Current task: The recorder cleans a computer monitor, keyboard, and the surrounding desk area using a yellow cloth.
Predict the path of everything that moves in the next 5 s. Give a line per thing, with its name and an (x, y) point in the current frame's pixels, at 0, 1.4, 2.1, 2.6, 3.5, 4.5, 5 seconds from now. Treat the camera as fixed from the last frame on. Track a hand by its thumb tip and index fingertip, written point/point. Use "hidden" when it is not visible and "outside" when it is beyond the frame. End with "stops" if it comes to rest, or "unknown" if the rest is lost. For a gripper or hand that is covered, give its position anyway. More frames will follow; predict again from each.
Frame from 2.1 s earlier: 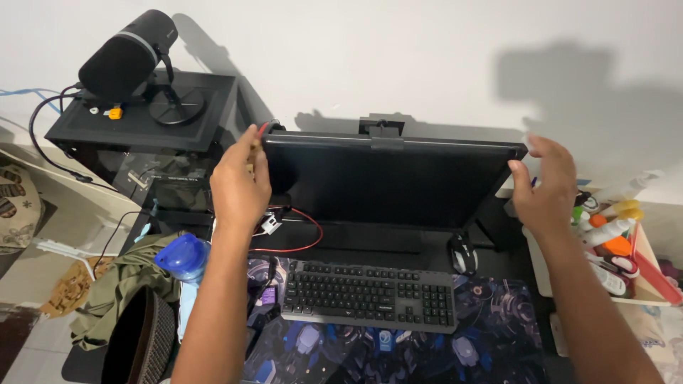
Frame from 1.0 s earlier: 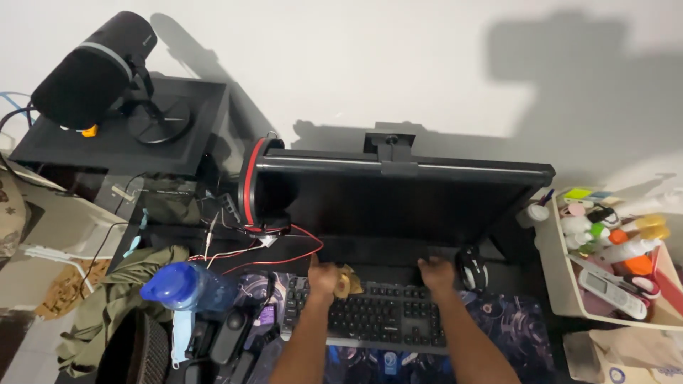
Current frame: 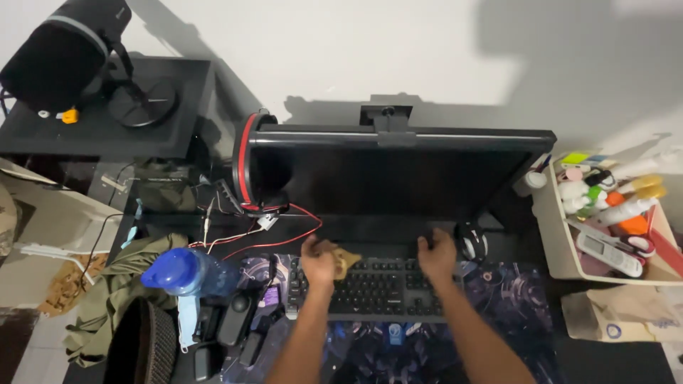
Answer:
yellow cloth: (344, 261) (426, 333) (302, 311) stops
long black pocket camera: (235, 317) (235, 317) (235, 317) (235, 317) (235, 317) (247, 308) (254, 302)
slim black rectangular device: (252, 348) (252, 348) (241, 347) (336, 270) (393, 225) stops
left hand: (327, 246)/(318, 237) (291, 329)/(281, 308) (258, 346)/(238, 335) (345, 278)/(333, 259) (399, 224)/(391, 217) (262, 317)/(235, 292) (277, 305)/(246, 302)
right hand: (419, 236)/(432, 228) (435, 341)/(435, 335) (268, 314)/(259, 300) (381, 262)/(387, 256) (414, 228)/(424, 227) (295, 301)/(283, 281) (270, 337)/(264, 290)

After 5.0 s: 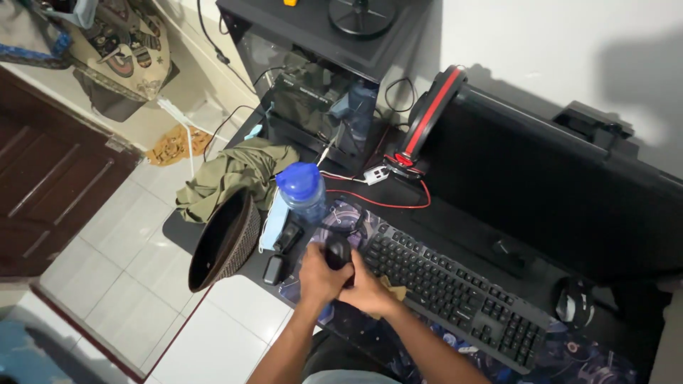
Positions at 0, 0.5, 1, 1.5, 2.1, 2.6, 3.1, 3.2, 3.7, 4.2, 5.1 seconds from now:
long black pocket camera: (337, 254) (426, 241) (430, 221) (436, 216) (430, 212) stops
small black rounded case: (274, 269) (268, 268) (270, 274) (392, 261) (468, 238) (467, 229) stops
black camera mount clip: (288, 237) (288, 237) (288, 237) (288, 237) (288, 237) (288, 237) (288, 237) (288, 237) (288, 237) (285, 241) (363, 235)
left hand: (351, 266)/(324, 248) (278, 268)/(238, 260) (284, 277)/(265, 272) (400, 272)/(387, 250) (456, 248)/(462, 225) (457, 238)/(454, 218) (452, 237)/(448, 230) (449, 239)/(446, 235) (325, 250)/(307, 234) (293, 247)/(277, 238) (367, 247)/(360, 238)
right hand: (331, 290)/(342, 246) (418, 244)/(417, 249) (424, 225)/(423, 222) (433, 221)/(441, 221) (475, 271)/(479, 256) (488, 271)/(496, 270) (492, 275)/(504, 264) (492, 278)/(501, 271) (359, 258)/(367, 239) (337, 252)/(338, 230) (324, 269)/(322, 256)

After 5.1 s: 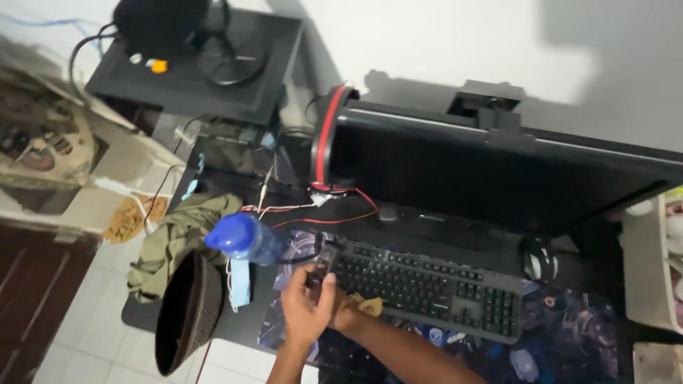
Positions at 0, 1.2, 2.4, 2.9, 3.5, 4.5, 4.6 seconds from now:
yellow cloth: (368, 306) (368, 306) (368, 306) (368, 306) (364, 319) (315, 222) (306, 230)
black camera mount clip: (322, 265) (455, 234) (450, 230) (454, 225) (454, 225) hidden hidden
black wrist strap: (313, 252) (313, 252) (313, 252) (313, 252) (313, 252) (248, 296) (231, 284)
left hand: (329, 276)/(321, 268) (464, 244)/(445, 230) (451, 230)/(440, 231) (372, 253)/(373, 252) (322, 320)/(316, 291) (248, 308)/(248, 302) (235, 307)/(235, 301)
right hand: (305, 301)/(301, 289) (467, 241)/(477, 229) (469, 241)/(476, 237) (407, 293)/(409, 278) (370, 350)/(368, 328) (321, 222)/(320, 217) (312, 233)/(310, 227)

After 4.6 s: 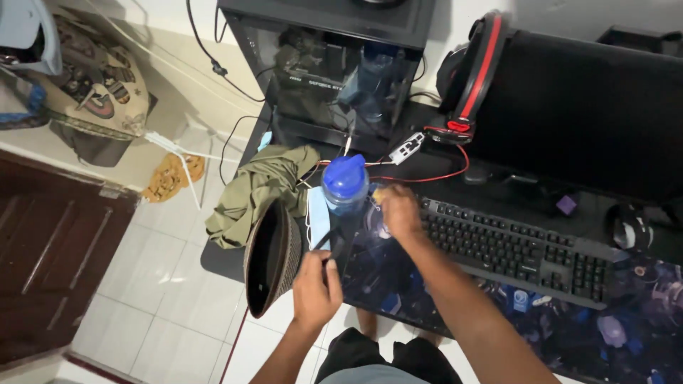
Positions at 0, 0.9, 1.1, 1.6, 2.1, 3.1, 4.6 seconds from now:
yellow cloth: (378, 196) (372, 239) (371, 250) (359, 252) (381, 193) (376, 259) (481, 345)
black wrist strap: (323, 241) (338, 260) (331, 275) (333, 272) hidden hidden (364, 230)
left hand: (331, 263)/(330, 257) (339, 263)/(336, 273) (336, 269)/(336, 282) (332, 276)/(329, 294) (336, 277)/(336, 291) (348, 262)/(345, 268) (370, 259)/(370, 241)
right hand: (385, 200)/(382, 194) (357, 304)/(350, 302) (382, 247)/(370, 244) (369, 263)/(358, 253) (385, 188)/(379, 180) (378, 285)/(367, 271) (466, 348)/(471, 340)

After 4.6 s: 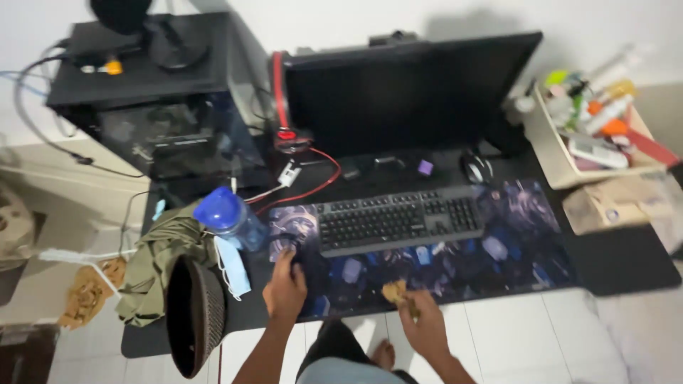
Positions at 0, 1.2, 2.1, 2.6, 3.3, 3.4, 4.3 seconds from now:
yellow cloth: (395, 291) (359, 278) hidden hidden hidden hidden (453, 267)
black and grey keyboard: (399, 220) (402, 216) (398, 208) (392, 203) (396, 204) stops
left hand: (298, 265)/(293, 249) (342, 262)/(355, 201) (337, 242)/(366, 193) (333, 241)/(365, 187) stops
right hand: (402, 305)/(404, 297) (357, 293)/(354, 279) (293, 261)/(297, 241) (377, 241)/(387, 232) (331, 238)/(340, 222) (370, 243)/(374, 236) (435, 278)/(444, 267)

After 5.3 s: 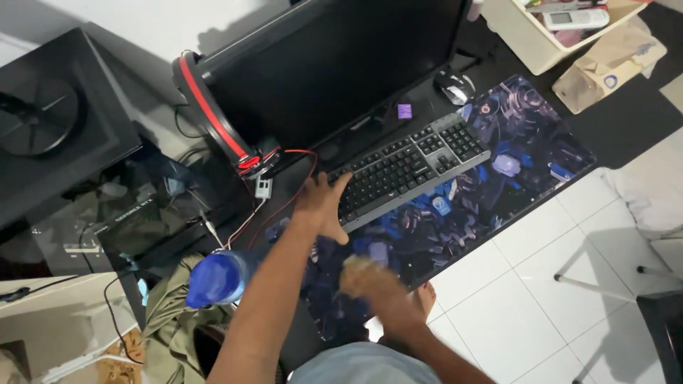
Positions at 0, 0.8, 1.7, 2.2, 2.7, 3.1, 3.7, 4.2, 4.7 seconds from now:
yellow cloth: (355, 273) (492, 192) (525, 190) (372, 237) (544, 184) (328, 245) (579, 215) (575, 214) (572, 213)
black and grey keyboard: (406, 173) (393, 169) (392, 164) (395, 162) (401, 162) (405, 152) (400, 147) (399, 156) (395, 164)
left hand: (339, 242)/(346, 172) (341, 246)/(345, 175) (385, 213)/(364, 152) (382, 208)/(377, 142) (382, 193)/(375, 138) (391, 184)/(377, 137) (394, 178)/(377, 138) (391, 176)/(373, 138) (386, 187)/(371, 146)
right hand: (363, 294)/(351, 282) (480, 216)/(488, 193) (519, 211)/(524, 191) (385, 263)/(372, 247) (523, 196)/(535, 177) (345, 261)/(328, 250) (553, 217)/(557, 209) (395, 188)/(394, 177) (532, 213)/(538, 207)

